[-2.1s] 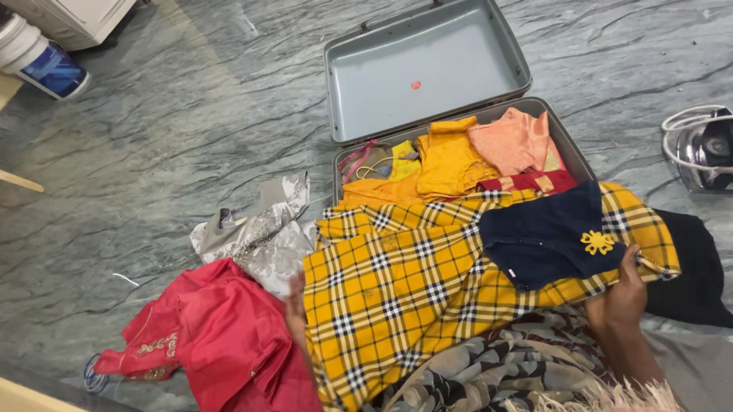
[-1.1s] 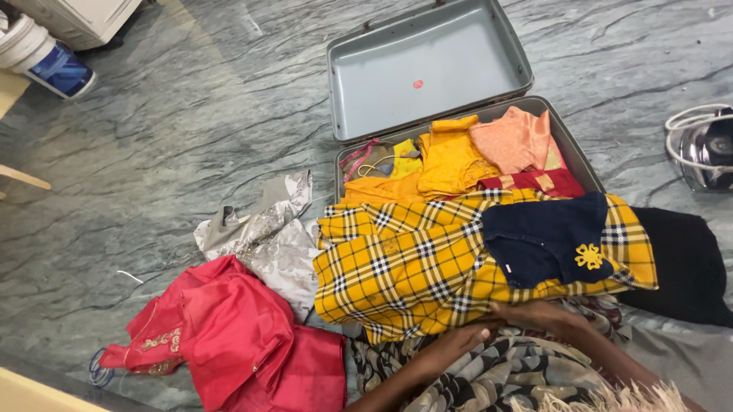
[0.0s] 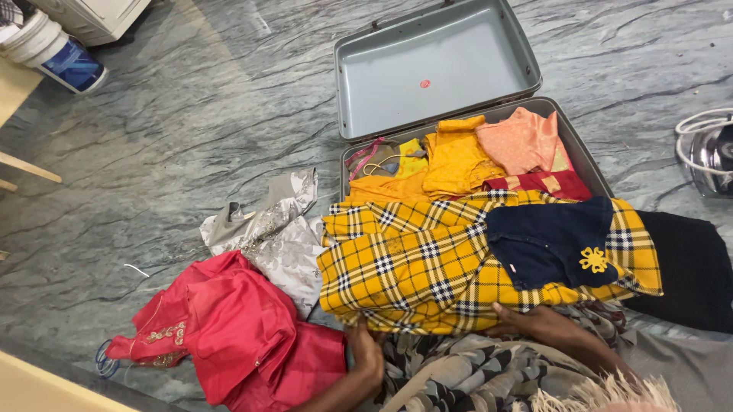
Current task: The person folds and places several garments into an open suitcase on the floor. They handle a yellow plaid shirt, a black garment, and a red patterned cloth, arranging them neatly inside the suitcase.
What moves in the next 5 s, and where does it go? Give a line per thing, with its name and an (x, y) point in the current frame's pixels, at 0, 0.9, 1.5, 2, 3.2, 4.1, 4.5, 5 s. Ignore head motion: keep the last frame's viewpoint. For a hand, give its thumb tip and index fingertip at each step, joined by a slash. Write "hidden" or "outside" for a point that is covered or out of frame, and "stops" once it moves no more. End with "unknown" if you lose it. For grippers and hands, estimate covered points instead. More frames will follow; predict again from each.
yellow plaid garment with navy panel: (475, 261) (485, 248) (485, 253) (484, 252) (520, 249) (523, 251) (520, 250) (516, 252)
left hand: (361, 316)/(365, 315) (333, 232)/(321, 229) (322, 291)/(331, 280) (337, 285)/(332, 274) (481, 251)/(477, 228) (403, 241)/(398, 229) (399, 228)/(395, 225) (407, 230)/(409, 229)
right hand: (498, 310)/(497, 332) (429, 284)/(415, 259) (361, 260)/(360, 233) (361, 262)/(358, 236) (504, 232)/(472, 230) (478, 248)/(480, 228) (472, 249)/(483, 217) (465, 252)/(468, 229)

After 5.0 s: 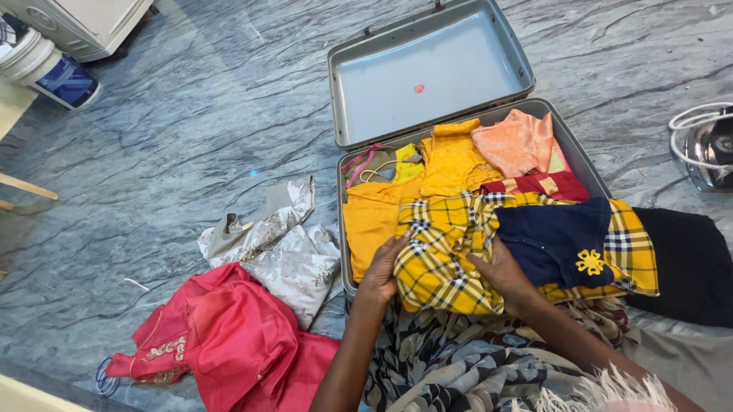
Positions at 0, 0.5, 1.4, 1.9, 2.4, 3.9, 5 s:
yellow plaid garment with navy panel: (515, 252) (488, 253) (487, 256) (468, 254) (408, 248) (435, 268) (468, 271)
left hand: (406, 233)/(408, 232) (379, 249)/(360, 236) (451, 264)/(440, 247) (447, 265)/(439, 243) (342, 260)/(345, 242) (397, 274)/(409, 263) (513, 315)/(491, 260)
right hand: (464, 254)/(467, 230) (441, 256)/(460, 226) (590, 289)/(608, 280) (531, 253)/(533, 229) (367, 294)/(359, 265) (479, 244)/(465, 221) (547, 273)/(508, 271)

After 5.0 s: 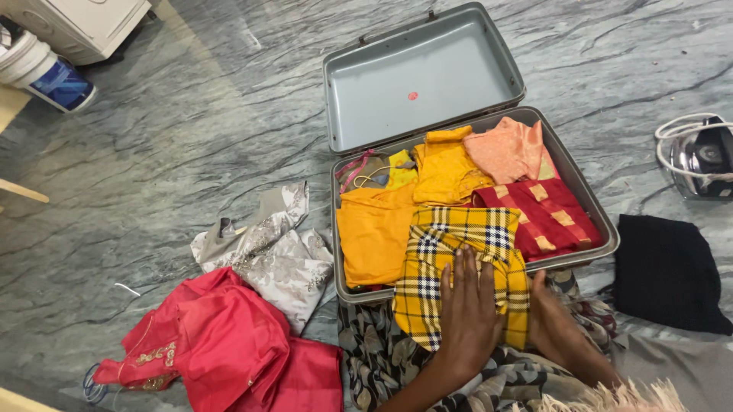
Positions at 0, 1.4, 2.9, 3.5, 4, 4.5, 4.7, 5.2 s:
yellow plaid garment with navy panel: (462, 272) (454, 279) (389, 246) (374, 228) (373, 228) (376, 227) stops
left hand: (506, 314)/(484, 260) (470, 314)/(459, 262) (350, 255)/(342, 234) (352, 253)/(329, 235) (348, 244)/(324, 226) (390, 242)/(370, 212) (392, 239)/(375, 212) (394, 243)/(376, 214)
right hand: (538, 274)/(500, 273) (500, 293)/(489, 277) (431, 237)/(428, 213) (417, 220)/(427, 197) (416, 216)/(433, 175) (382, 254)/(382, 206) (394, 269)/(382, 213) (398, 274)/(380, 215)

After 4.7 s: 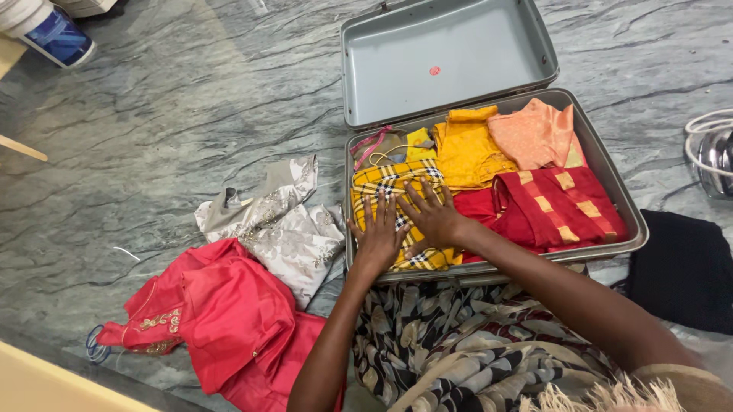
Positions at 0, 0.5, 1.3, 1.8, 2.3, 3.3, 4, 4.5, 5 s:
yellow plaid garment with navy panel: (404, 216) (406, 212) (410, 209) (417, 204) (452, 195) stops
black fringed cloth: (681, 270) (681, 270) (681, 270) (681, 270) (681, 270) (704, 261) (529, 276) (501, 243) (501, 241)
left hand: (409, 225)/(391, 196) (410, 230)/(392, 198) (389, 190)/(376, 172) (391, 185)/(373, 170) (468, 244)/(457, 216) (467, 246)/(459, 221) (447, 275)/(478, 273) (394, 250)/(422, 238) (423, 259)/(448, 251)
right hand: (410, 256)/(399, 197) (414, 262)/(397, 199) (421, 259)/(394, 194) (423, 257)/(412, 214) (562, 263)/(551, 232) (732, 271)/outside (629, 226)/(603, 222) (591, 221)/(592, 195) (474, 302)/(467, 237)

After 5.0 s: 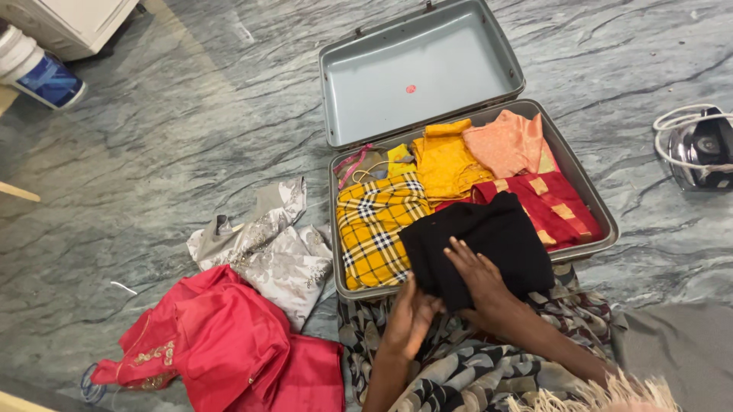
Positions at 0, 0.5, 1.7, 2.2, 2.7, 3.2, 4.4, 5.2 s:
black fringed cloth: (478, 252) (482, 257) (519, 235) (501, 235) (433, 246) (429, 247) (418, 253) (512, 155)
left hand: (406, 273)/(430, 264) (426, 272)/(434, 256) (380, 276)/(372, 267) (357, 271)/(365, 257) (353, 274)/(363, 260) (366, 277)/(359, 259) (364, 268)/(350, 244) (439, 83)/(430, 58)
right hand: (458, 313)/(445, 249) (491, 278)/(489, 247) (704, 215)/(643, 184) (647, 209)/(614, 193) (413, 296)/(422, 231) (419, 294)/(404, 248) (481, 229)/(470, 225) (569, 185)/(548, 177)

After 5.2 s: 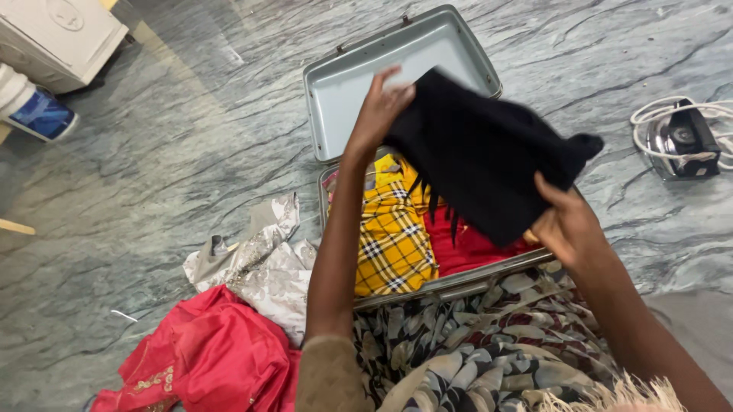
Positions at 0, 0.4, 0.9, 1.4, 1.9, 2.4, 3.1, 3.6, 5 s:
black fringed cloth: (487, 154) (501, 162) (485, 159) (489, 164) (491, 154) (493, 163) (492, 159) (492, 154) (478, 161)
left hand: (412, 90)/(402, 67) (477, 131)/(447, 106) (503, 210)/(509, 184) (501, 211)/(504, 181) (495, 200)/(492, 179) (493, 200)/(480, 175) (466, 168)/(465, 164) (453, 124)/(443, 123) (417, 127)/(429, 134)
right hand: (540, 179)/(522, 173) (514, 241)/(498, 223) (475, 127)/(494, 104) (475, 139)/(496, 120) (510, 89)/(528, 61) (453, 158)/(452, 134) (486, 114)/(495, 103) (481, 108)/(491, 89) (470, 138)/(463, 128)

